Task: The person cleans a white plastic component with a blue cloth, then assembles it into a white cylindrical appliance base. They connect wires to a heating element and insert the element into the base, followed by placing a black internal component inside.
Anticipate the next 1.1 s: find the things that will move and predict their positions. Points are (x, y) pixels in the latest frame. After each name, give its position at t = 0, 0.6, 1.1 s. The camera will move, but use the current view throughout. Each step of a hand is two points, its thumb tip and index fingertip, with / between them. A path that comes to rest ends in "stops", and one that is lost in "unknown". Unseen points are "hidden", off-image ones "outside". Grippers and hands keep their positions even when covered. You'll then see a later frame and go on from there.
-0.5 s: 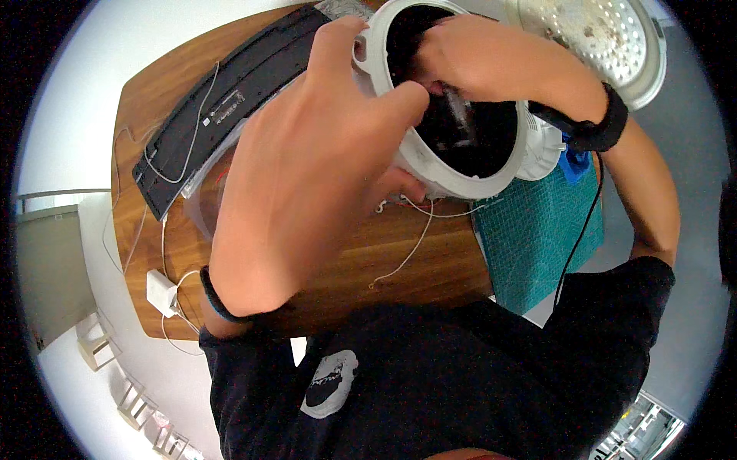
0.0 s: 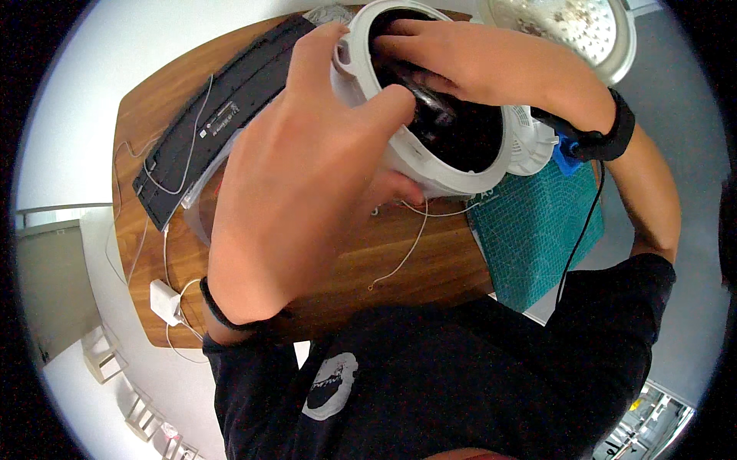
white rice cooker body with hinged lid: (424, 113) (431, 111) (476, 87)
left hand: (388, 190)/(391, 112) (420, 163)/(405, 73) (441, 75)/(434, 8)
right hand: (412, 78)/(373, 50) (483, 125)/(439, 81) (520, 94)/(508, 48)

